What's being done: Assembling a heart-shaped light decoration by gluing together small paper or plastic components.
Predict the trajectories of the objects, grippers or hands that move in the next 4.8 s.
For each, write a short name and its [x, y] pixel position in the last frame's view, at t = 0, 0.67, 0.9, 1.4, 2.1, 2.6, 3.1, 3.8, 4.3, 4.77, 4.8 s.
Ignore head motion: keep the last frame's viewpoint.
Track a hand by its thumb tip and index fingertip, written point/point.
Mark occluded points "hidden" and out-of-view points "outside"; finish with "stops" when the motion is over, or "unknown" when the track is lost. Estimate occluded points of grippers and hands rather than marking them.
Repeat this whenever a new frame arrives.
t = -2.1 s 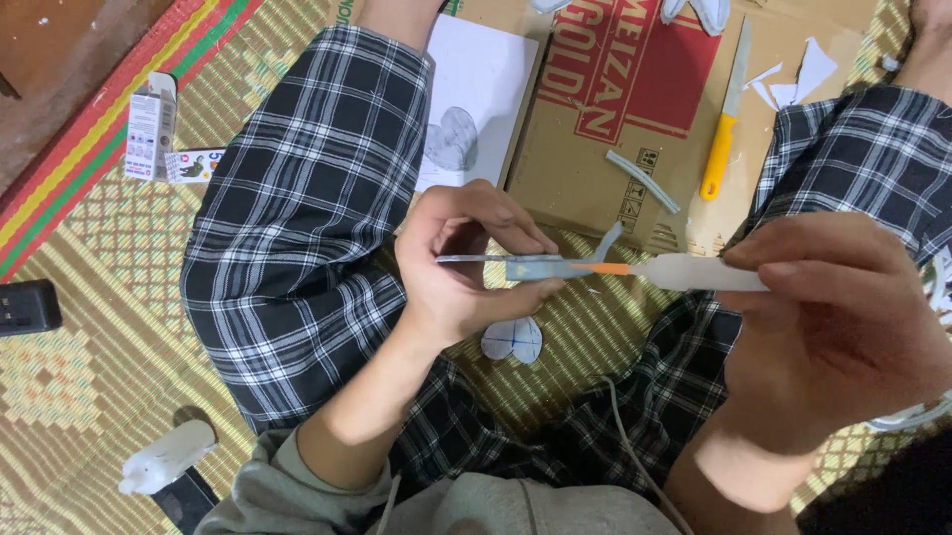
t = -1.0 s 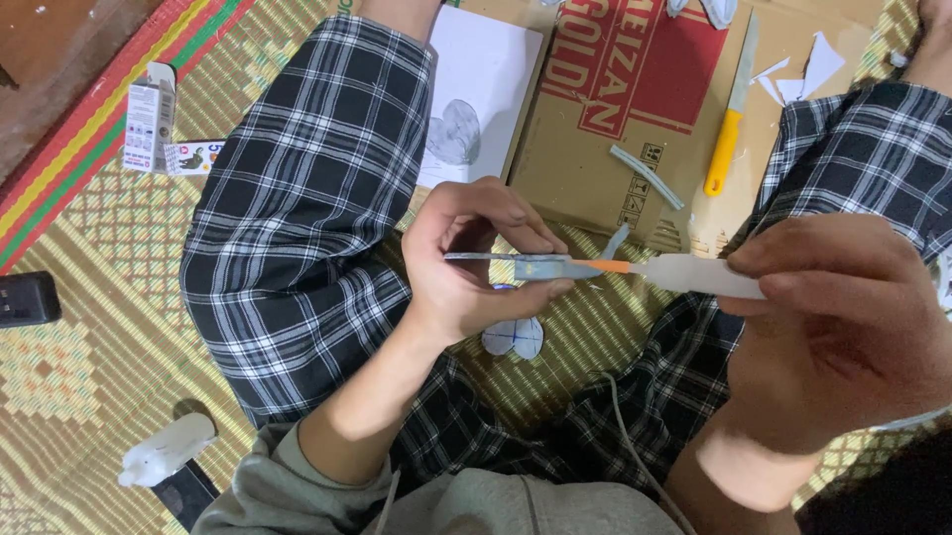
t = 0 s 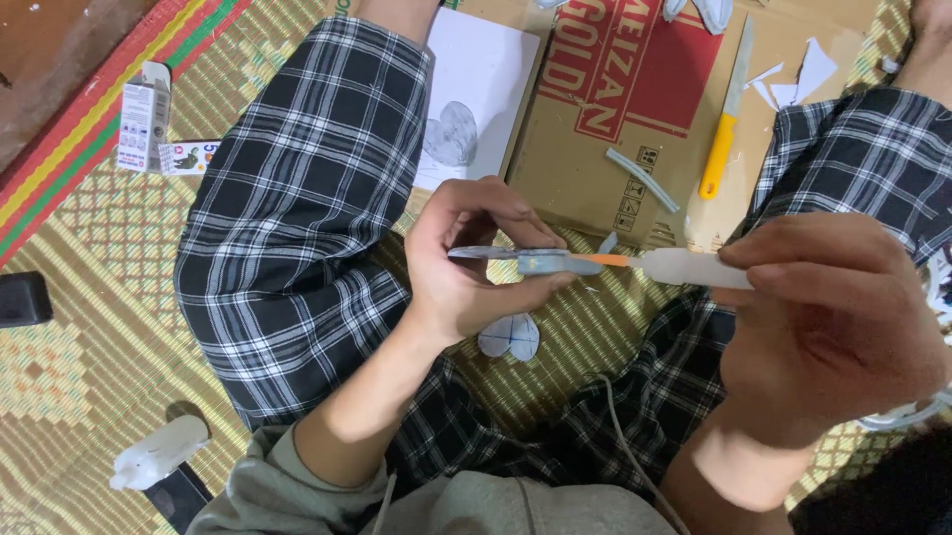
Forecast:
white glue bottle with orange nozzle: [689, 267] [695, 267] [690, 261] [686, 263] [684, 257] [676, 256] [738, 129] [773, 118] [662, 125] [594, 174] [593, 173]
heart-shaped cutout with gray LED strip: [533, 260] [534, 261] [533, 258] [530, 257] [531, 253] [527, 251] [518, 236] [516, 228] [516, 225] [484, 208] [483, 206]
left hand: [570, 280]/[514, 210] [569, 279]/[516, 209] [567, 277]/[516, 208] [566, 276]/[513, 205] [566, 270]/[517, 202] [561, 269]/[510, 199] [555, 254]/[498, 181] [550, 244]/[498, 176] [556, 240]/[509, 195] [546, 219]/[496, 196] [547, 217]/[496, 195]
right hand: [716, 253]/[762, 284] [724, 254]/[782, 271] [711, 250]/[771, 269] [708, 247]/[762, 273] [706, 243]/[758, 265] [696, 249]/[748, 264] [750, 162]/[771, 138] [757, 175]/[772, 144] [657, 151]/[683, 133] [598, 189]/[610, 175] [600, 189]/[609, 177]

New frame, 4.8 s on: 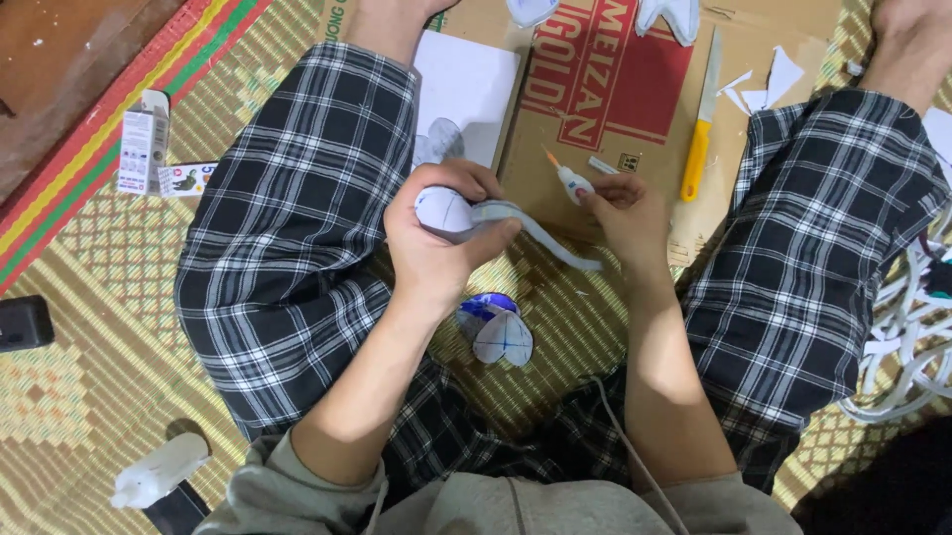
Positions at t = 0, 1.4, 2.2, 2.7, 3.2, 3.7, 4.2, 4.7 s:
heart-shaped cutout with gray LED strip: [466, 213] [458, 214] [470, 212] [481, 209] [509, 214] [531, 212] [525, 214] [519, 198]
left hand: [524, 220]/[477, 202] [502, 216]/[450, 185] [516, 212]/[468, 191] [527, 208]/[482, 184] [518, 210]/[499, 162] [545, 228]/[544, 186] [535, 223]/[538, 195] [514, 193]/[519, 180]
right hand: [583, 199]/[591, 187] [499, 245]/[510, 221] [511, 230]/[523, 217] [517, 226]/[522, 204] [532, 224]/[540, 202] [547, 223]/[550, 204] [535, 222]/[560, 188] [545, 207]/[557, 202]

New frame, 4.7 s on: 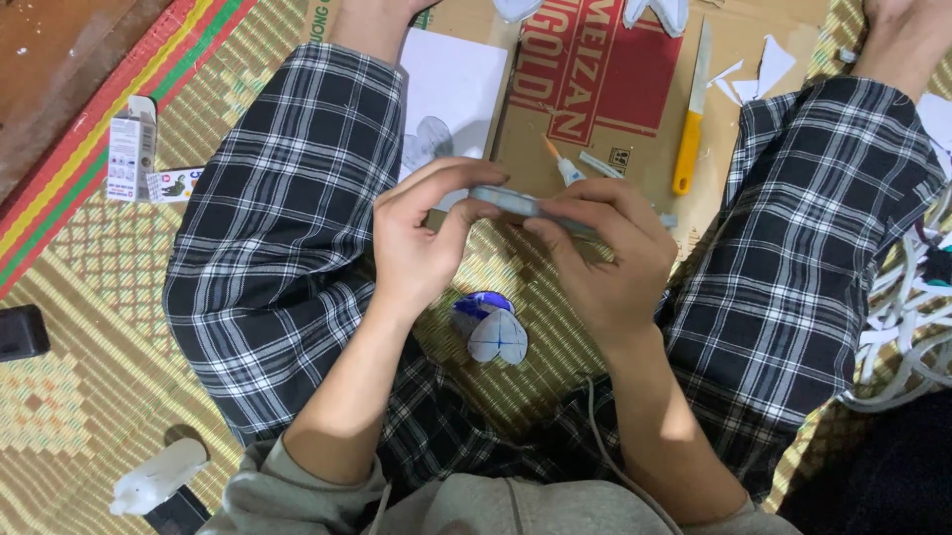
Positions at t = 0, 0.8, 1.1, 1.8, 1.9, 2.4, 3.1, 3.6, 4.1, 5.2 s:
white glue bottle with orange nozzle: [570, 174] [570, 174] [570, 174] [570, 174] [570, 174] [570, 174] [570, 174] [575, 174] [764, 129] [541, 224]
heart-shaped cutout with gray LED strip: [506, 201] [510, 202] [507, 198] [511, 202] [512, 203] [506, 206] [494, 201] [489, 207] [494, 212] [510, 221]
left hand: [501, 195]/[505, 182] [512, 208]/[509, 181] [514, 206]/[509, 182] [522, 213]/[514, 185] [532, 225]/[517, 183] [532, 220]/[524, 194] [496, 205]/[489, 186] [493, 214]/[479, 192] [494, 227]/[484, 192] [518, 241]/[506, 217]
right hand: [533, 209]/[545, 204] [537, 207]/[539, 188] [539, 205]/[540, 187] [543, 207]/[540, 194] [543, 206]/[540, 194] [532, 211]/[531, 197] [600, 185]/[605, 167] [581, 189]/[583, 165] [784, 141]/[810, 108] [612, 234]/[654, 221]

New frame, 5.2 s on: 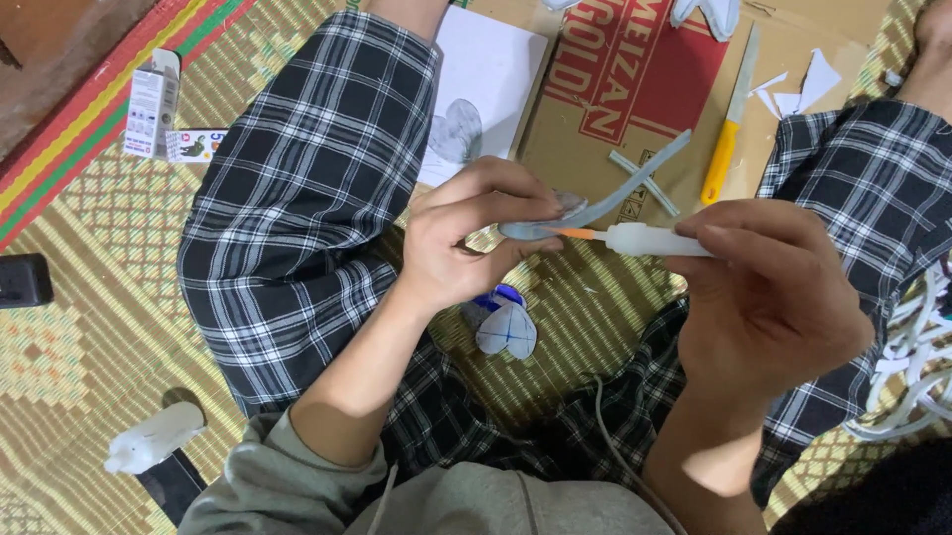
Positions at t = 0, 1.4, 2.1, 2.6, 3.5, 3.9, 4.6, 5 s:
white glue bottle with orange nozzle: [652, 241] [639, 251] [624, 252] [625, 253] [614, 245] [606, 244] [602, 241] [628, 240]
right hand: [661, 245]/[709, 235] [667, 246]/[695, 260] [666, 238]/[691, 266] [669, 233]/[696, 267] [659, 230]/[685, 251] stops

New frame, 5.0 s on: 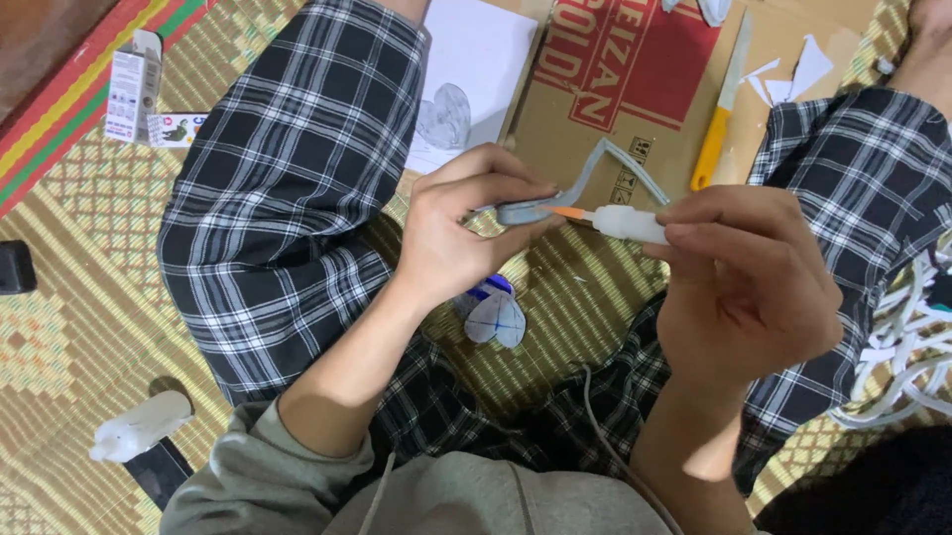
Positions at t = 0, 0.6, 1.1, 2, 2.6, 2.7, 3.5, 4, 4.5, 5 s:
white glue bottle with orange nozzle: [632, 224] [630, 227] [629, 226] [630, 227] [632, 227] [631, 228] [629, 224] [685, 213] [693, 164] [664, 169]
left hand: [557, 226]/[553, 197] [555, 230]/[556, 194] [554, 229]/[551, 200] [552, 230]/[553, 198] [554, 231]/[556, 199] [556, 230]/[553, 201] [556, 228]/[553, 203] [552, 217]/[540, 187] [549, 219]/[538, 182] [547, 218]/[531, 184]
right hand: [651, 219]/[679, 238] [646, 220]/[675, 239] [646, 219]/[678, 240] [655, 219]/[680, 243] [649, 212]/[678, 241] [647, 214]/[680, 243] [642, 220]/[680, 234] [701, 215]/[745, 213] [708, 182]/[735, 163] [682, 187]/[662, 134]

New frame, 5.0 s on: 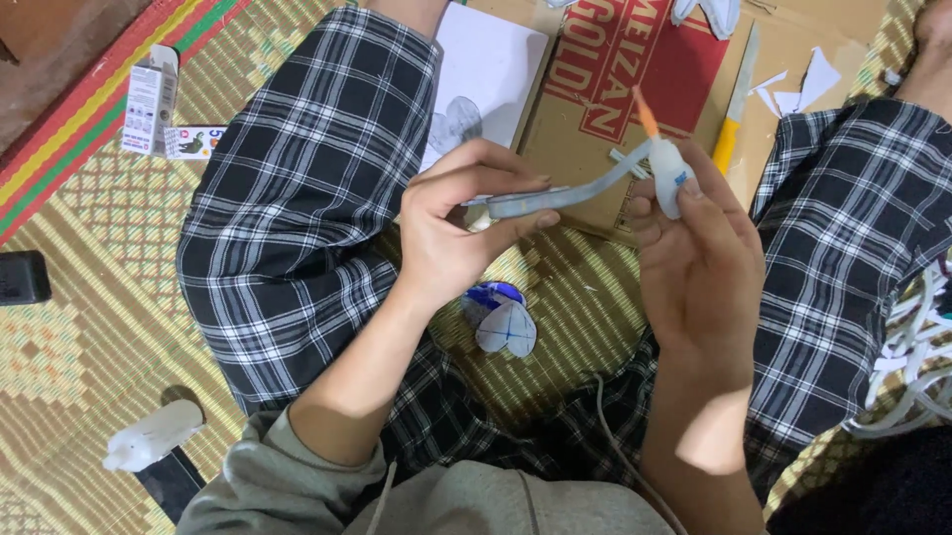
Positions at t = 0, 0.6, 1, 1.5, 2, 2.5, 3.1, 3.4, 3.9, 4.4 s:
white glue bottle with orange nozzle: [669, 175] [638, 220] [643, 226] [653, 239] [658, 256] [651, 256] [688, 255] [685, 253] [674, 243] [674, 217]
heart-shaped cutout with gray LED strip: [524, 202] [507, 186] [544, 203] [557, 213] [553, 218] [553, 218] [575, 224] [574, 224] [566, 224] [532, 195]
left hand: [556, 223]/[541, 189] [528, 208]/[512, 176] [550, 217]/[536, 190] [533, 209]/[529, 185] [526, 211]/[524, 186] [523, 213]/[526, 187] [565, 247]/[562, 200] [572, 244]/[567, 203] [565, 239]/[556, 207] [550, 213]/[536, 182]
right hand: [687, 193]/[667, 142] [634, 230]/[638, 178] [607, 213]/[614, 179] [611, 217]/[622, 201] [600, 225]/[620, 215] [594, 224]/[613, 210] [607, 232]/[640, 217] [606, 233]/[635, 220] [607, 240]/[620, 195] [662, 237]/[652, 175]

